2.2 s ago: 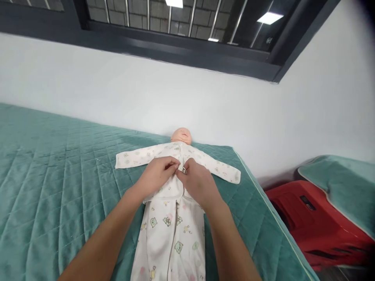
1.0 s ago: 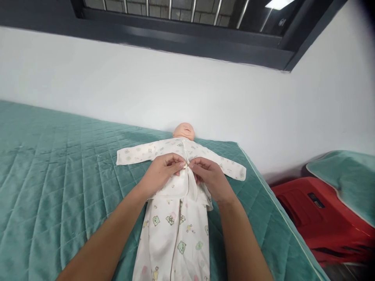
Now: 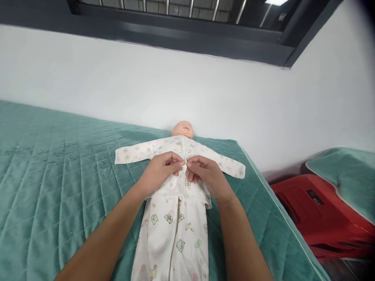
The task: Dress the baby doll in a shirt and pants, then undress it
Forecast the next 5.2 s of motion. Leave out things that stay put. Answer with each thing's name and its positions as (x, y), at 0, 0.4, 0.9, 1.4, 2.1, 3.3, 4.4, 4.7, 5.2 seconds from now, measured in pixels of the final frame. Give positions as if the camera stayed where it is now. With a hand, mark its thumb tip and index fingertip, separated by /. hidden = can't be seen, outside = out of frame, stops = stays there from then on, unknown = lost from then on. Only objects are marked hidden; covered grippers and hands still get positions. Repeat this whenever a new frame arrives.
white printed baby shirt: (183, 164) (183, 164) (183, 164) (183, 163) (183, 163) (184, 167) (176, 164) (174, 165) (179, 168)
left hand: (184, 163)/(184, 166) (186, 163)/(184, 170) (182, 169)/(186, 167) (182, 168)/(184, 167) (179, 167)/(181, 160) (178, 159)/(178, 161) (152, 182)/(151, 193) (146, 172)/(147, 181) (130, 161)/(135, 148)
right hand: (188, 161)/(186, 166) (189, 160)/(189, 164) (189, 160)/(189, 163) (188, 161)/(188, 163) (187, 160)/(187, 164) (203, 153)/(202, 153) (185, 197)/(175, 200) (187, 199)/(176, 202) (220, 178)/(219, 167)

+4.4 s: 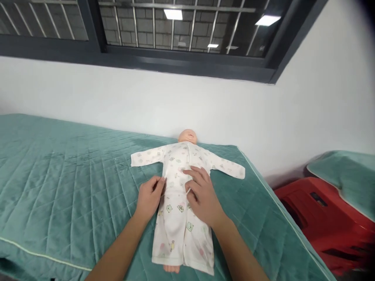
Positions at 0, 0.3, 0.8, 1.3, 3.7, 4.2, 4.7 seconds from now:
white garment with teal prints: hidden hidden hidden hidden hidden (242, 260) (250, 223)
left hand: (165, 178)/(164, 188) (160, 171)/(160, 179) (144, 164)/(148, 152) (135, 161)/(140, 151) unknown
right hand: (192, 190)/(185, 191) (194, 191)/(186, 193) (222, 176)/(221, 167) (231, 175)/(236, 170) unknown

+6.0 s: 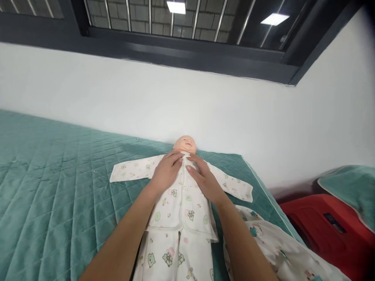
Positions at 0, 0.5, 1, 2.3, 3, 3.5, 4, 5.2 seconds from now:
left hand: (181, 158)/(187, 155) (181, 158)/(189, 155) (185, 165)/(187, 169) (187, 171)/(187, 170) (187, 167)/(188, 171) (189, 165)/(191, 171) (190, 166)/(191, 174) (184, 192)/(185, 189)
right hand: (188, 166)/(187, 158) (187, 166)/(184, 157) (190, 170)/(189, 168) (190, 169)/(192, 168) (192, 169)/(193, 168) (191, 170)/(192, 161) (192, 171)/(193, 159) (188, 190)/(191, 168)

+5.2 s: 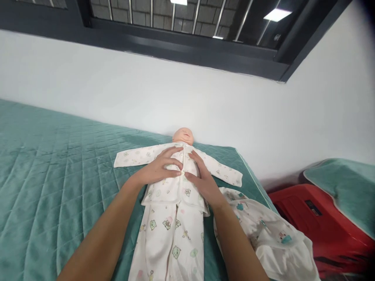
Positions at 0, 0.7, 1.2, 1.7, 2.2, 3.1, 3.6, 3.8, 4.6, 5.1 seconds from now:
white printed baby shirt: (180, 175) (180, 175) (180, 175) (181, 176) (181, 177) (164, 178) (157, 170) (148, 169) (145, 181) (144, 175)
left hand: (182, 173)/(183, 172) (182, 175)/(184, 172) (185, 175)/(184, 172) (184, 171)/(184, 172) (184, 172)/(181, 172) (170, 152)/(170, 150) (157, 147)/(154, 151) (142, 151)/(139, 153) (160, 151)/(162, 146) (144, 147)/(148, 144)
right hand: (186, 172)/(189, 154) (184, 173)/(187, 155) (186, 173)/(189, 154) (189, 173)/(189, 153) (188, 172)/(184, 167) (208, 167)/(205, 165) unknown

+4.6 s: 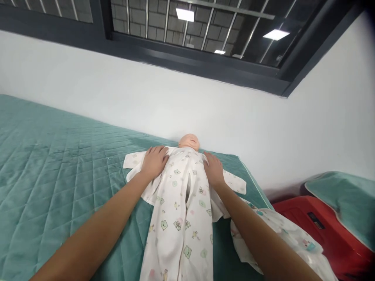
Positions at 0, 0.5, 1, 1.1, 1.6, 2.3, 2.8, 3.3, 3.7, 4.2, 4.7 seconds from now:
white printed baby shirt: (152, 183) (150, 178) (150, 179) (150, 179) (155, 177) (155, 177) (153, 175) (216, 185) (217, 186) (214, 186) (215, 188)
left hand: (168, 155)/(170, 150) (153, 150)/(156, 148) (154, 151)/(157, 150) (154, 152)/(157, 151) (151, 151)/(155, 148) (153, 156)/(154, 150) (150, 155)/(150, 150) (158, 158)/(159, 151) (210, 168)/(210, 166) (207, 164)/(210, 163) (211, 170)/(213, 166)
right hand: (206, 161)/(202, 153) (214, 162)/(207, 162) (169, 153)/(165, 149) (159, 155)/(157, 152) (166, 153)/(161, 151) (160, 155)/(158, 150) (204, 153)/(200, 150) (221, 164)/(218, 158) (218, 162)/(215, 163) (224, 163)/(220, 164) (222, 163)/(219, 165)

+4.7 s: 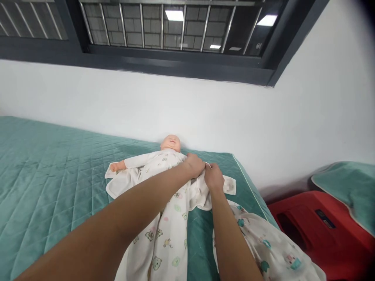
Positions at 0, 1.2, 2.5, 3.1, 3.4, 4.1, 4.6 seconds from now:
white printed baby shirt: (201, 191) (114, 179) stops
white printed baby pants: (164, 234) (164, 234) (156, 207) (152, 219) (153, 225) (152, 235) (156, 215)
baby doll: (167, 194) (158, 188) (152, 184) stops
left hand: (198, 172)/(201, 168) (196, 172)/(197, 167) (159, 158)/(159, 156) (157, 163)/(157, 166) (147, 170)/(145, 175) (133, 201)/(139, 191) (138, 183)/(143, 180)
right hand: (208, 163)/(207, 166) (217, 163)/(216, 158) (165, 168)/(176, 152) (164, 169)/(173, 176) (171, 169)/(178, 182) (171, 204)/(180, 216) (173, 193)/(177, 192)

